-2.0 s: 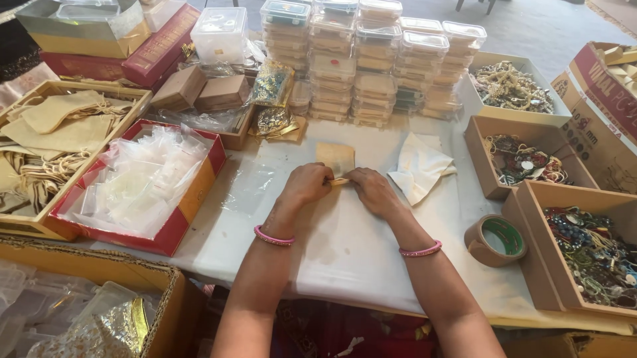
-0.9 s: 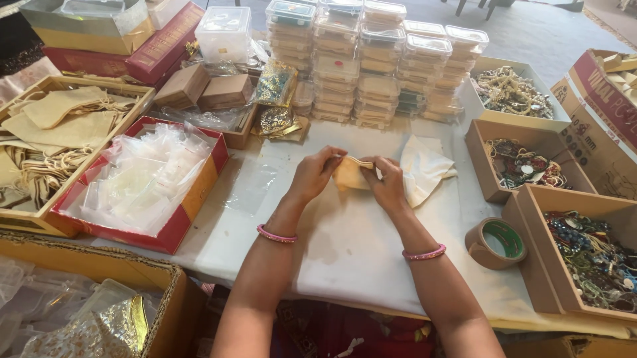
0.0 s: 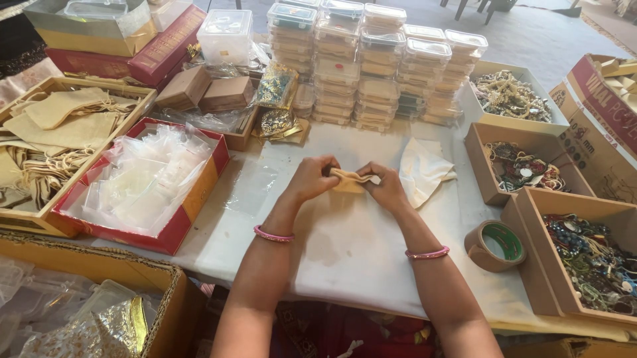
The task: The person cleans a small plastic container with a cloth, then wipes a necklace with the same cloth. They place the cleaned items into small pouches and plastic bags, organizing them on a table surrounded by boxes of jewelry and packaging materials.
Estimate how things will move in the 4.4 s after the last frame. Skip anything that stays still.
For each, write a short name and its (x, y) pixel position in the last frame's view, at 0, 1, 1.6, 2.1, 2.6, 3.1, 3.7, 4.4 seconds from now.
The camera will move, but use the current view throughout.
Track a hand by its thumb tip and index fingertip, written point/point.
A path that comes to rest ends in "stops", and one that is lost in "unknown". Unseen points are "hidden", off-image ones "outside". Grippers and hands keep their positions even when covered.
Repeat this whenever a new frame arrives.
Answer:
right hand: (360, 182)/(359, 175) (359, 194)/(353, 190) (357, 199)/(350, 192) (358, 195)/(351, 188) (356, 193)/(351, 188) (357, 194)/(349, 189) (357, 184)/(355, 174) (356, 184)/(360, 178)

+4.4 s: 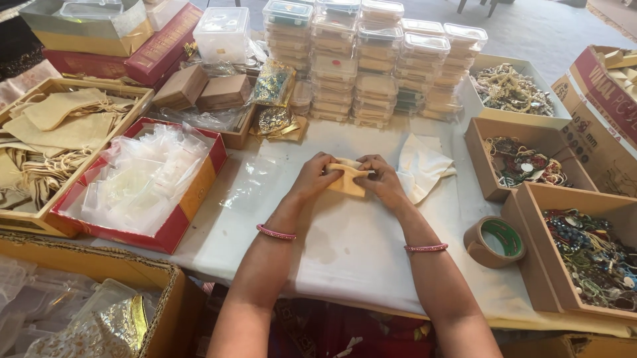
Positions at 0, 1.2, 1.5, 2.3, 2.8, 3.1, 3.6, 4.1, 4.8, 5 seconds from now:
stack of beige cloth pouches: (347, 179) (349, 180) (349, 181) (343, 163) stops
right hand: (355, 180)/(359, 174) (363, 161)/(360, 152) (354, 168)/(354, 162) (350, 170)/(369, 153) (353, 171)/(360, 164) (349, 176)/(354, 169) (353, 174)/(350, 167) (352, 177)/(349, 172) (352, 176)/(349, 170) (353, 174)/(352, 167)

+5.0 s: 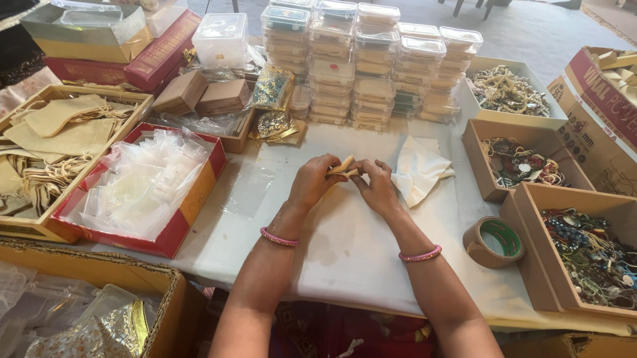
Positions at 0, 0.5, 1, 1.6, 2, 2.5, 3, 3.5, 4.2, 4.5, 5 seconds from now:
stack of beige cloth pouches: (343, 167) (352, 175) (343, 166) (341, 169) (283, 164) (283, 162) (289, 171) stops
white wiping cloth: (422, 170) (422, 170) (422, 170) (422, 170) (422, 168) (419, 167) (415, 160) (404, 158) (401, 156) stops
gold patterned organza pouch: (99, 333) (99, 333) (99, 333) (99, 333) (99, 333) (99, 333) (99, 333) (100, 349) stops
left hand: (347, 178)/(336, 164) (345, 169)/(342, 167) (333, 165)/(337, 152) (334, 176)/(332, 163) (280, 165)/(278, 158) (292, 166)/(277, 149) (81, 208)/(65, 212) (93, 339)/(79, 326) outside outside outside/(50, 342)
right hand: (353, 176)/(352, 169) (368, 157)/(361, 160) (345, 169)/(347, 155) (341, 179)/(347, 154) (384, 173)/(395, 152) (388, 177)/(397, 163) (390, 169)/(399, 162) (392, 166)/(402, 159) (390, 164)/(400, 156) stops

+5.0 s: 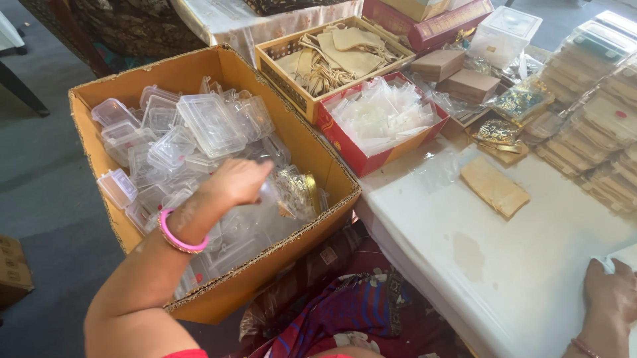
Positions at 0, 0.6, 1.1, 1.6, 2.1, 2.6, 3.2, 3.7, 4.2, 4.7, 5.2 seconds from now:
white wiping cloth: (619, 259) outside outside (579, 225) (600, 227) (607, 229) (598, 212) (614, 218) (634, 231) (603, 220) (607, 212)
small clear plastic container: (267, 187) (573, 214) (556, 233) (546, 225) (550, 226) (555, 226) (546, 217) (545, 225) (556, 218) (548, 220) (547, 224)
left hand: (258, 199)/(261, 175) (563, 209)/(611, 216) (543, 253)/(546, 221) (530, 250)/(566, 187) (531, 251)/(564, 185) (539, 249)/(566, 190) (557, 196)/(557, 215) (558, 205)/(563, 204) (544, 182)/(557, 188) (554, 196)/(555, 194) (562, 210)/(560, 201)
right hand: (594, 260)/(617, 260) (573, 250)/(593, 248) (612, 264)/(628, 248) (548, 248)/(550, 230) (552, 235)/(564, 223) (562, 237)/(572, 227) (543, 242)/(552, 219) (556, 238)/(576, 216) (590, 251)/(591, 234) (561, 245)/(565, 231) (560, 240)/(572, 228)

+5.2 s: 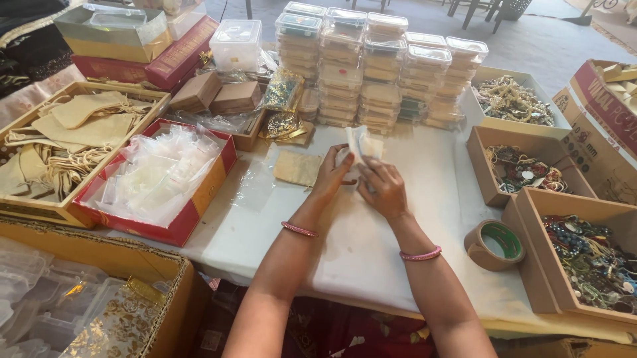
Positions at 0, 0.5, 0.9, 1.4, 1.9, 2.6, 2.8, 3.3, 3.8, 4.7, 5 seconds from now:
white wiping cloth: (364, 146) (393, 130) (357, 134) (358, 136) (360, 141) (362, 154) (368, 151) (378, 152) (362, 160) (377, 156) (378, 158)
small clear plastic container: (352, 169) (364, 166) (368, 153) (351, 172) (353, 174) (349, 169) (349, 172) (359, 173) (352, 174) (358, 184) (355, 186)
left hand: (351, 155)/(349, 147) (354, 157)/(359, 158) (338, 150)/(349, 153) (343, 146)/(358, 147) (336, 147)/(363, 148) (334, 145)/(351, 135) (336, 147)/(360, 144) (345, 149)/(363, 145) (336, 146)/(357, 147) (343, 146)/(362, 145) (343, 147)/(361, 145)
right hand: (361, 178)/(360, 166) (378, 167)/(375, 147) (358, 178)/(346, 161) (361, 180)/(352, 163) (360, 177)/(353, 159) (352, 185)/(347, 170) (352, 180)/(346, 160) (368, 171)/(370, 151) (361, 183)/(347, 177) (372, 174)/(365, 154) (365, 175)/(364, 152)

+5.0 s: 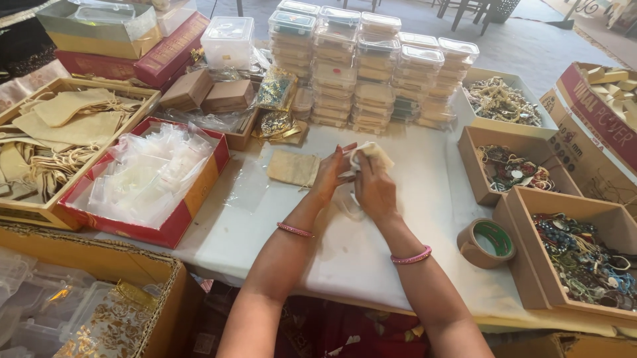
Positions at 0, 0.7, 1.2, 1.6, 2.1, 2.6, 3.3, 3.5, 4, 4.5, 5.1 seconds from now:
white wiping cloth: (372, 157) (355, 173) (367, 159) (367, 158) (385, 160) (385, 154) (369, 172) (361, 160) (359, 173) (347, 182) (351, 188)
small clear plastic container: (349, 185) (341, 179) (350, 187) (346, 185) (355, 186) (353, 185) (348, 178) (342, 177) (361, 165) stops
left hand: (337, 146)/(355, 145) (328, 146)/(347, 143) (341, 150)/(359, 156) (341, 149)/(359, 157) (333, 146)/(356, 150) (339, 147)/(358, 145) (340, 148)/(352, 145) (319, 142)/(335, 135) (343, 151)/(355, 144) (344, 154)/(351, 140) (326, 140)/(340, 154)
right hand: (359, 174)/(359, 151) (344, 190)/(345, 181) (353, 175)/(351, 161) (348, 185)/(346, 163) (368, 176)/(364, 170) (364, 174)/(360, 154) (361, 180)/(359, 168) (350, 184)/(351, 169) (344, 183)/(344, 169) (343, 181)/(348, 164) (361, 197)/(356, 173)

